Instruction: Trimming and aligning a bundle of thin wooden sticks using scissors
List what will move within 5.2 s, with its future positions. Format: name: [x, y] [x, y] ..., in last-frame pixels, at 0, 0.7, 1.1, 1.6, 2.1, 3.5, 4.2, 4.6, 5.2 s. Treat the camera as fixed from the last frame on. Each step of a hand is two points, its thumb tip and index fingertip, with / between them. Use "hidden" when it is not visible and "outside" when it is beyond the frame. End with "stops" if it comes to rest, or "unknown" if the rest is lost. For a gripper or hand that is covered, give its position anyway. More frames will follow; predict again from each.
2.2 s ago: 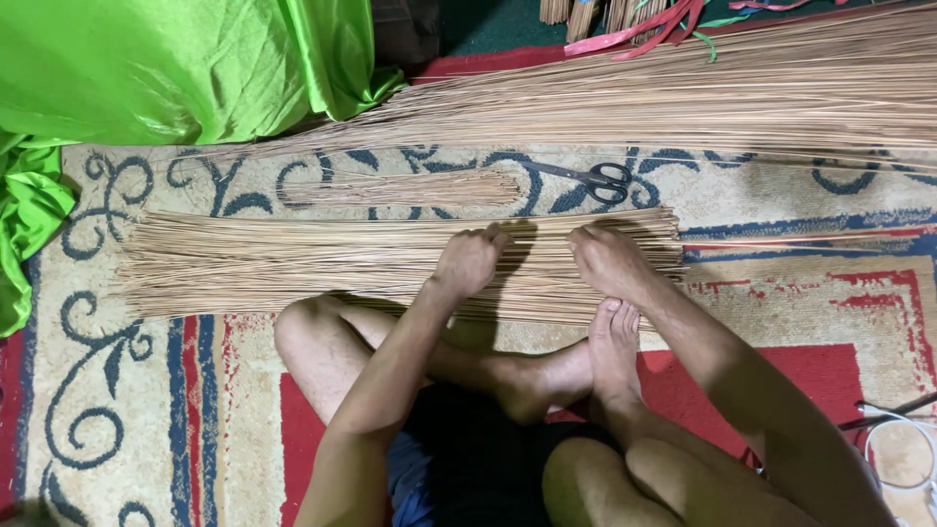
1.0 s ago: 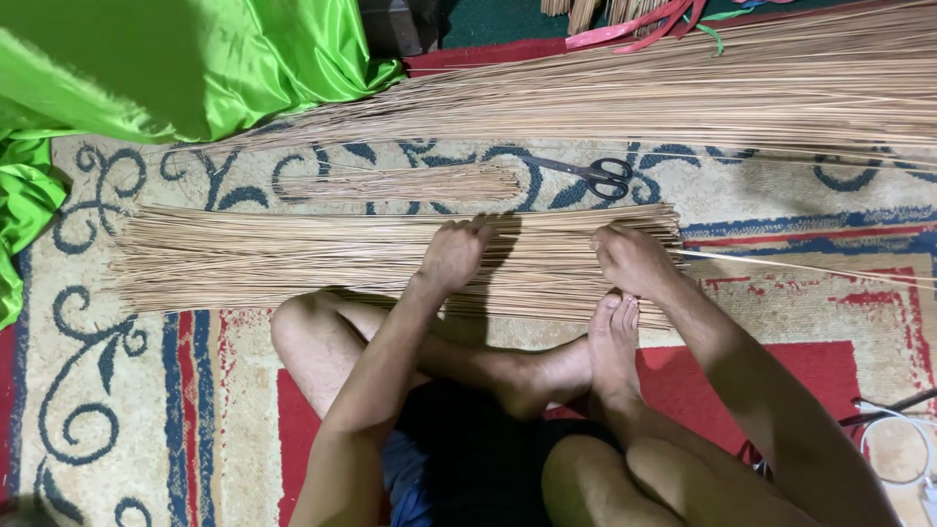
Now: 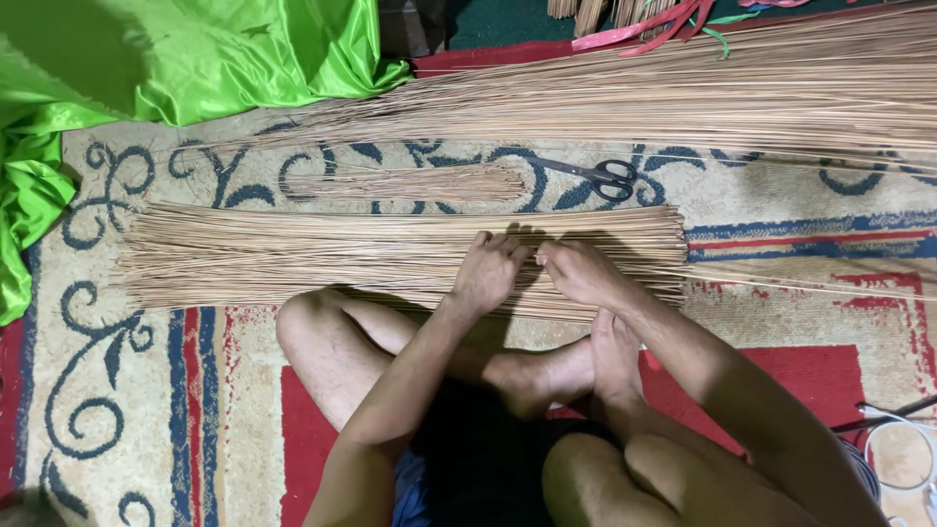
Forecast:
black-handled scissors: [594, 176] [594, 176] [594, 176] [588, 177] [561, 175] [498, 177] [532, 167] [595, 175] [592, 172]
single thin wooden stick: [685, 274] [682, 274] [678, 277] [646, 262] [630, 266] [617, 264] [620, 267] [637, 264] [683, 257]
left hand: [517, 263]/[527, 255] [484, 236]/[487, 219] [475, 233]/[476, 218] [472, 232]/[474, 223] [475, 216]/[477, 204] [482, 211]/[484, 196] [472, 218]/[474, 205] [467, 219]/[468, 206] [429, 207]/[406, 200]
right hand: [551, 265]/[543, 265] [554, 252]/[550, 256] [550, 253]/[546, 258] [613, 196]/[618, 184] [594, 198]/[598, 181] [518, 204]/[531, 176] [563, 187]/[573, 176] [625, 183]/[629, 174] [569, 238]/[563, 240]

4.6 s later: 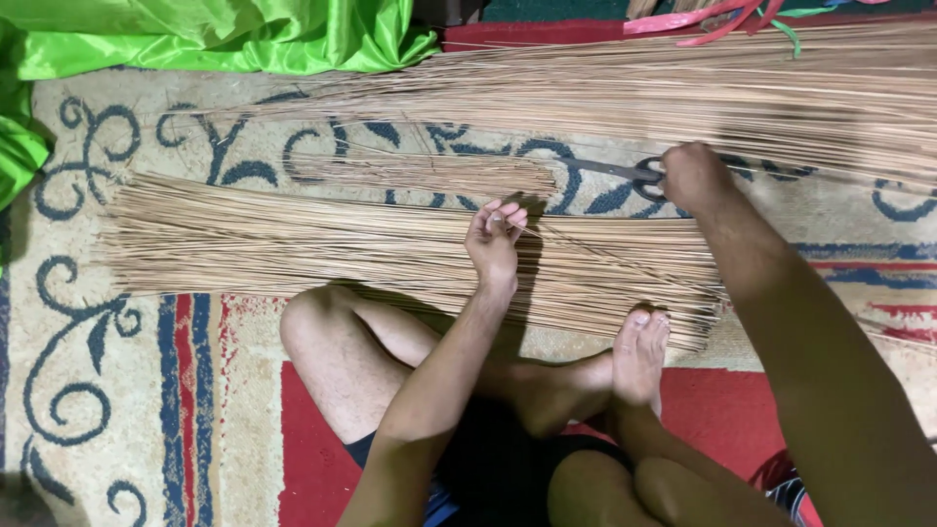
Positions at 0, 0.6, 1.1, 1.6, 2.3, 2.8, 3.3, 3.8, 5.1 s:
single thin wooden stick: [676, 280] [727, 277] [740, 283] [729, 279] [574, 252] hidden hidden hidden hidden
green satin cloth: [198, 35] [198, 35] [198, 35] [198, 35] [198, 35] [198, 35] [198, 35] [198, 35] outside
left hand: [494, 215]/[496, 201] [455, 201]/[429, 190] [535, 247]/[541, 244] [550, 263]/[557, 258] [555, 265]/[556, 261] [478, 249]/[474, 249] [476, 251]/[471, 250] [471, 230]/[469, 214] [435, 43]/[434, 69]
right hand: [664, 186]/[668, 176] [605, 245]/[597, 247] [596, 262]/[584, 254] [591, 264]/[585, 263] [591, 267]/[591, 265] [628, 261]/[625, 257] [626, 257]/[627, 258] [587, 225]/[591, 211] [488, 42]/[463, 12]

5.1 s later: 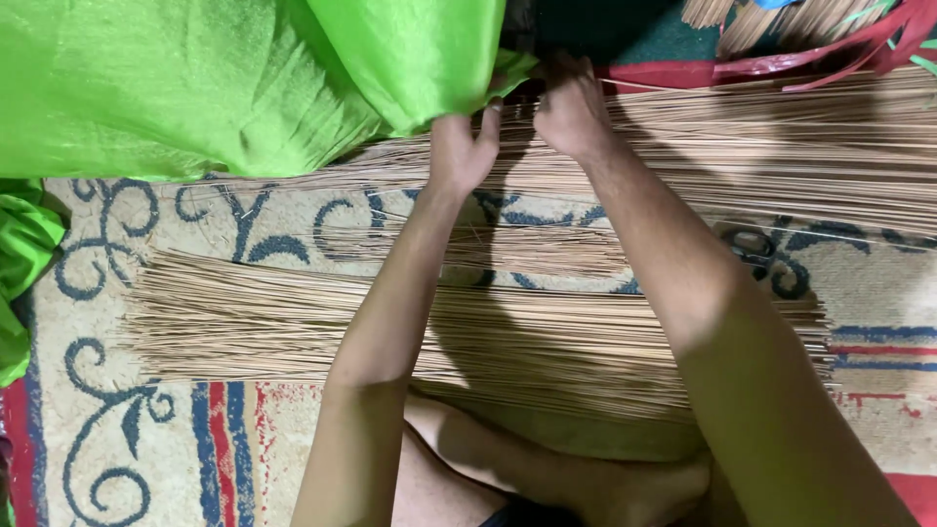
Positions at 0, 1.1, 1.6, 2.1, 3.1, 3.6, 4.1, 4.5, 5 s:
green satin cloth: [249, 85] [286, 63] [275, 67] [273, 67] [280, 70] [284, 67] [283, 73] [291, 78] [297, 84]
left hand: [496, 109]/[494, 138] [517, 97]/[532, 72] [494, 124]/[490, 95] [495, 118]/[485, 112] [497, 146]/[495, 92] [497, 146]/[492, 92] [513, 113]/[495, 109] [502, 109]/[498, 92] [503, 79]/[501, 69]
right hand: [554, 98]/[526, 66] [599, 73]/[588, 12] [584, 52]/outside [590, 39]/[591, 33] [528, 112]/[507, 99] [537, 112]/[519, 77] [569, 40]/[569, 35] [555, 85]/[567, 55] [532, 115]/[529, 109]

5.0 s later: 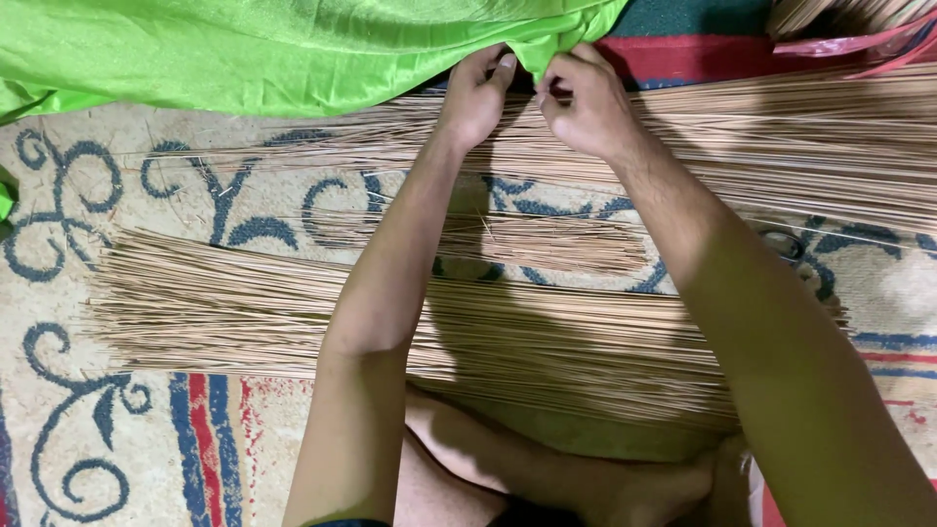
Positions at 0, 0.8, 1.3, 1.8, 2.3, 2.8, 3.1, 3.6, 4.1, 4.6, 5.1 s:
large bundle of long sticks: [710, 142] [710, 142] [710, 142] [710, 142] [710, 142] [710, 142] [693, 137] [710, 141] [730, 144] [751, 148] [740, 157]
left hand: [513, 56]/[510, 43] [531, 103]/[522, 73] [538, 108]/[537, 66] [535, 113]/[543, 62] [530, 114]/[545, 57] [531, 106]/[527, 62] [532, 105]/[521, 82] [546, 115]/[542, 82] [569, 134]/[549, 87] [596, 198]/[592, 93] [582, 187]/[588, 99]
right hand: [543, 99]/[540, 92] [565, 36]/outside [591, 39]/outside [566, 61]/[581, 56] [547, 74]/[566, 69] [561, 67]/outside [591, 77]/[603, 47] [577, 127]/[593, 84] [591, 158]/[629, 73] [626, 196]/[671, 79] [628, 191]/[674, 91]

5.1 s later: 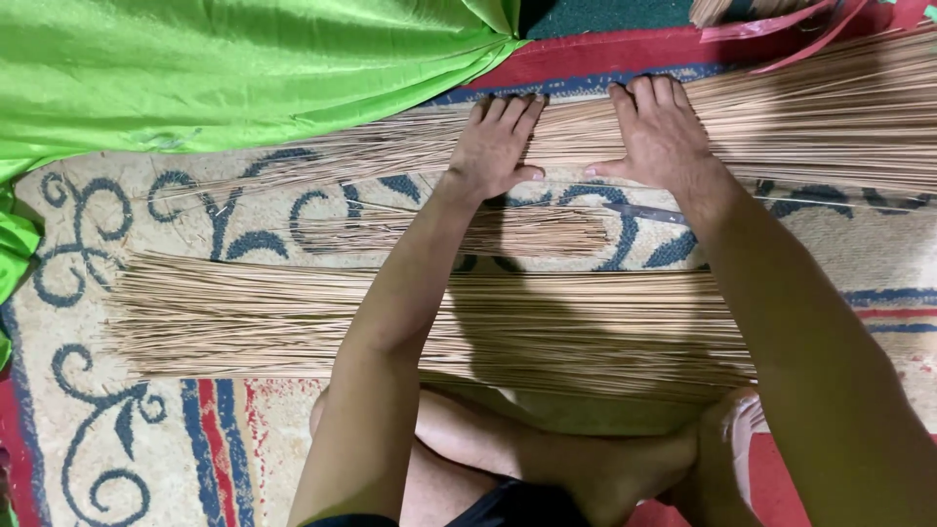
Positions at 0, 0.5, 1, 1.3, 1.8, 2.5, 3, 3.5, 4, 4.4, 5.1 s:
large bundle of long sticks: [671, 130] [665, 131] [654, 124] [651, 121] [643, 120] [666, 120] [660, 118] [655, 124] [654, 118] [645, 121] [645, 123]
left hand: [544, 176]/[539, 94] [434, 159]/[451, 106] [503, 195]/[509, 167] [475, 120]/[469, 115] [392, 112]/[384, 119] [416, 101]/[394, 107] [466, 109]/[473, 95] [465, 80]/[472, 79] [474, 217]/[487, 199] [413, 198]/[439, 184] [449, 231]/[450, 227]
right hand: [587, 175]/[618, 79] [591, 186]/[608, 80] [594, 167]/[612, 81] [592, 162]/[610, 81] [591, 161]/[612, 81] [591, 166]/[609, 86] [593, 168]/[609, 93] [592, 170]/[608, 97] [591, 164]/[608, 82] [566, 159]/[567, 95] [494, 206]/[496, 199]

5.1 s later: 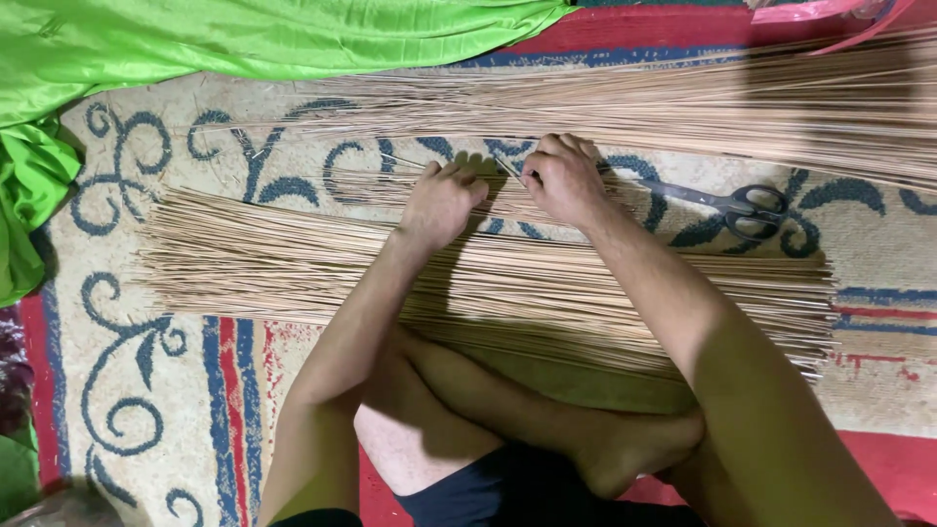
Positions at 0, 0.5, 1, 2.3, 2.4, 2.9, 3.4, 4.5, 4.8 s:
left hand: [482, 199]/[482, 196] [500, 190]/[518, 178] [498, 180]/[516, 162] [492, 228]/[516, 186] [486, 230]/[513, 183] [488, 238]/[515, 173] [500, 228]/[510, 170] [466, 129]/[467, 97] [471, 108]/[471, 104]
right hand: [527, 180]/[529, 174] [535, 187]/[538, 187] [557, 177]/[556, 173] [537, 212]/[536, 203] [527, 223]/[526, 212] [526, 239]/[528, 219] [526, 237]/[531, 218] [583, 122]/[587, 114] [586, 123]/[590, 115]

